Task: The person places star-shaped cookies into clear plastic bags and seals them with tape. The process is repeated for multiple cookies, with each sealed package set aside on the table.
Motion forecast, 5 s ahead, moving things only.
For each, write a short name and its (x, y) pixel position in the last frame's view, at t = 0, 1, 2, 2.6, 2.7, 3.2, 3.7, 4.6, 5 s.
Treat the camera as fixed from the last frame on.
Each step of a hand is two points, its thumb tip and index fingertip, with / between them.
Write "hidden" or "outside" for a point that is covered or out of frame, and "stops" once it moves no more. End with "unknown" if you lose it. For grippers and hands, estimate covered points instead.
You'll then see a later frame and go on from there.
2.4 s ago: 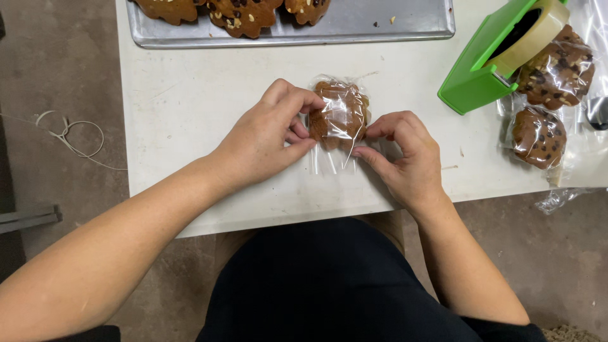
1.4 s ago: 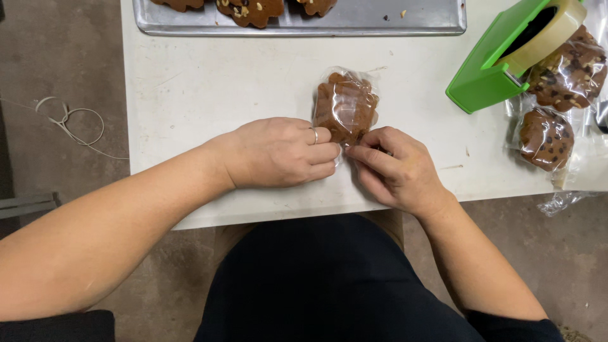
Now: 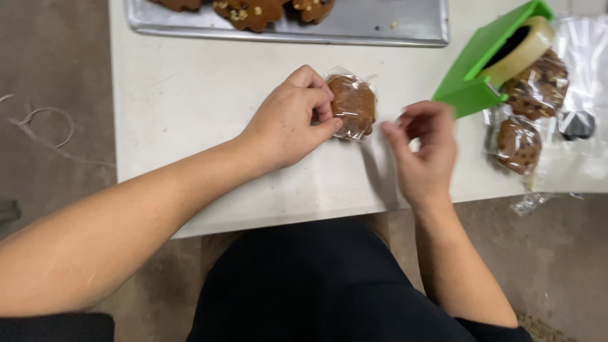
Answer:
plastic-wrapped chocolate chip cookie: (351, 107) (358, 102) (354, 124) (357, 113) (354, 112) (434, 111) (584, 134) (564, 122) (564, 122)
clear plastic wrapper: hidden hidden hidden hidden hidden hidden hidden (607, 69) outside
left hand: (334, 125)/(319, 128) (345, 119)/(330, 126) (340, 134)/(328, 134) (349, 136)/(328, 129) (347, 124)/(329, 115) (319, 61)/(323, 61) (317, 73)/(323, 73) (318, 88)/(325, 83) (321, 88)/(326, 82)
right hand: (385, 121)/(410, 111) (471, 109)/(470, 119) (358, 124)/(379, 115) (362, 84)/(394, 65) (386, 91)/(387, 52) (430, 131)/(445, 120) (594, 141)/outside outside outside

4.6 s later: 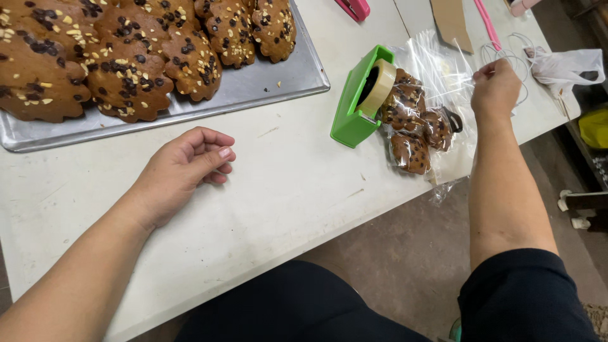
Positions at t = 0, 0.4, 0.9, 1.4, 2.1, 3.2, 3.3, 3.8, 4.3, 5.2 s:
star-shaped chocolate chip cookie: (274, 30) (274, 30) (274, 30) (274, 30) (274, 30) (304, 130) (324, 115) (305, 141) (268, 163) (276, 164)
clear plastic wrapper: (454, 81) (461, 71) (517, 13) (263, 152) (263, 149) (271, 181) (275, 182) (266, 192) (265, 172) (274, 175)
left hand: (226, 153)/(233, 146) (227, 153)/(233, 146) (231, 155)/(235, 147) (220, 143)/(197, 112) (210, 155)/(214, 136) (245, 224)/(225, 140) (251, 231)/(233, 147) (241, 237)/(222, 159) (240, 241)/(221, 161) (271, 217)/(272, 174)
right hand: (484, 77)/(482, 75) (493, 56)/(503, 39) outside (222, 221)/(246, 205) (291, 18)/(303, 15) (314, 130)/(303, 105) (343, 114)/(328, 85) (320, 141)/(310, 128) (280, 178)/(277, 156) (291, 184)/(295, 153)

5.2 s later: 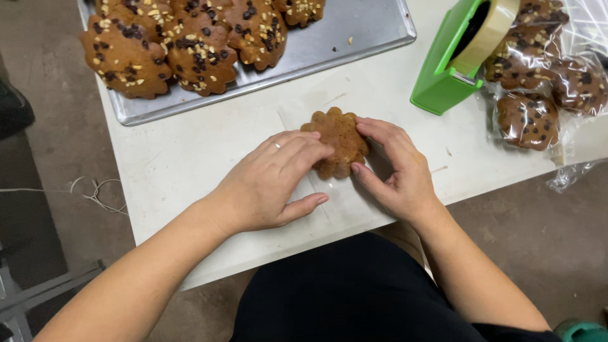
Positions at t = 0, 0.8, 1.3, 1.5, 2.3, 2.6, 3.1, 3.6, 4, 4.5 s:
star-shaped chocolate chip cookie: (334, 143) (328, 145) (326, 146) (325, 146) (323, 141) (320, 141) (327, 144) stops
clear plastic wrapper: (333, 154) (332, 148) (334, 146) (332, 143) (318, 133) (315, 135) (330, 143) (332, 141) stops
left hand: (327, 198)/(330, 152) (332, 214)/(330, 151) (334, 216)/(327, 148) (334, 215)/(326, 149) (343, 210)/(331, 137) (341, 207)/(333, 138) (300, 147)/(330, 128) (313, 149)/(323, 132) (316, 159)/(325, 127) (315, 166)/(323, 129)
right hand: (353, 162)/(360, 127) (352, 164)/(353, 132) (384, 121)/(392, 118) (378, 105)/(391, 96) (344, 127)/(340, 123) (347, 146)/(327, 127) (374, 165)/(356, 149) (468, 71)/(463, 65) (448, 109)/(447, 118) (394, 116)/(390, 104)

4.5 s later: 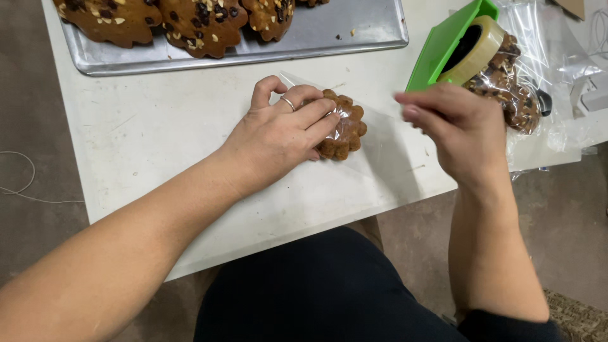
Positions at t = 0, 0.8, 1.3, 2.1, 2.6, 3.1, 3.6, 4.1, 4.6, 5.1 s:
star-shaped chocolate chip cookie: (337, 124) (335, 127) (335, 126) (329, 140) (333, 139) (341, 129) (337, 128) (336, 123) (338, 119) (339, 115)
clear plastic wrapper: (339, 125) (335, 127) (335, 126) (332, 132) (335, 130) (346, 114) (343, 113) (341, 111) (341, 108) (341, 104)
left hand: (312, 151)/(333, 112) (312, 155)/(332, 116) (311, 160)/(340, 113) (297, 164)/(316, 130) (316, 169)/(326, 148) (334, 174)/(339, 179) (306, 183)/(312, 177) (309, 167)/(316, 160) (338, 169)/(333, 151) (334, 142)/(324, 149)
right hand: (402, 108)/(399, 97) (342, 113)/(327, 73) (344, 115)/(339, 73) (351, 176)/(368, 160) (340, 172)/(365, 154) (344, 177)/(343, 174) (345, 175)/(340, 169) (331, 182)/(339, 160) (342, 162)/(340, 158) (350, 141)/(360, 133)

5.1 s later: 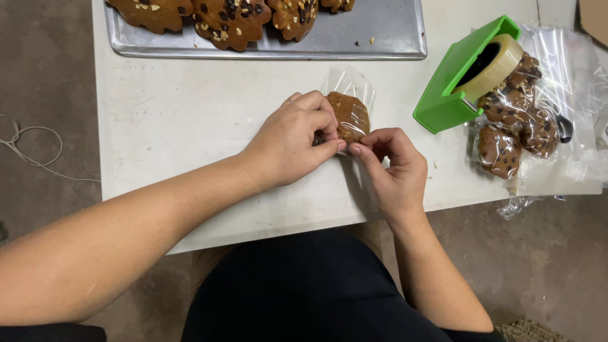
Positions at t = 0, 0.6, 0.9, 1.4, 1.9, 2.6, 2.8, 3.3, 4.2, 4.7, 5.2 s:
star-shaped chocolate chip cookie: (344, 119) (348, 118) (348, 118) (348, 117) (341, 116) (349, 118) (340, 121) (329, 123) stops
clear plastic wrapper: (347, 108) (349, 107) (348, 107) (348, 107) (340, 99) (348, 109) (344, 119) (328, 134) (331, 130) stops
left hand: (336, 144)/(326, 149) (345, 140)/(331, 145) (344, 141)/(331, 144) (346, 139)/(330, 141) (337, 135)/(330, 138) (331, 136)/(324, 136) (320, 122)/(312, 116) (287, 124)/(303, 94) (316, 156)/(325, 133) (307, 168)/(310, 167) (314, 159)/(306, 161)
right hand: (352, 145)/(363, 138) (468, 97)/(462, 92) (451, 122)/(449, 127) (411, 134)/(424, 124) (341, 137)/(356, 135) (350, 110)/(359, 86) (364, 97)/(335, 88) (360, 151)/(362, 138) (337, 161)/(363, 147) (338, 164)/(331, 167) (338, 178)/(335, 157)

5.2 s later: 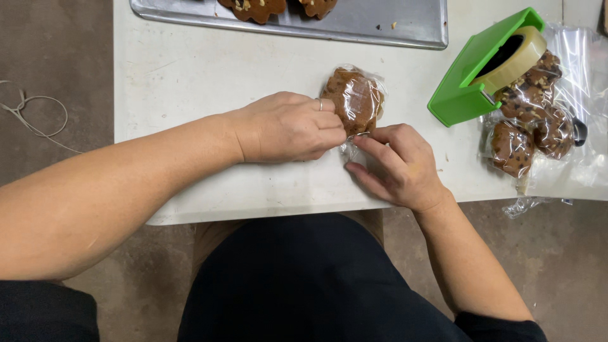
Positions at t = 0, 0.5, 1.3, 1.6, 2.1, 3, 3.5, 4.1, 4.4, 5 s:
star-shaped chocolate chip cookie: (352, 101) (357, 99) (381, 91) (380, 94) (377, 95) (380, 103) (376, 101) (585, 57) (548, 37) (517, 20)
clear plastic wrapper: (352, 107) (357, 101) (381, 91) (380, 94) (377, 95) (380, 105) (376, 103) (585, 57) (548, 37) (517, 20)
left hand: (330, 139)/(322, 140) (335, 143)/(329, 123) (364, 106)/(352, 111) (364, 108)/(351, 112) (360, 107)/(345, 109) (362, 109)/(348, 112) (367, 89)/(353, 98) (349, 70)/(349, 65) (344, 70)/(344, 64) (344, 77)/(342, 69)
right hand: (353, 160)/(353, 137) (355, 135)/(353, 132) (500, 96)/(486, 93) (526, 89)/(511, 85) (451, 147)/(456, 149) (375, 112)/(407, 99) (356, 143)/(373, 75) outside (589, 10)/(585, 21) (586, 102)/(587, 108)

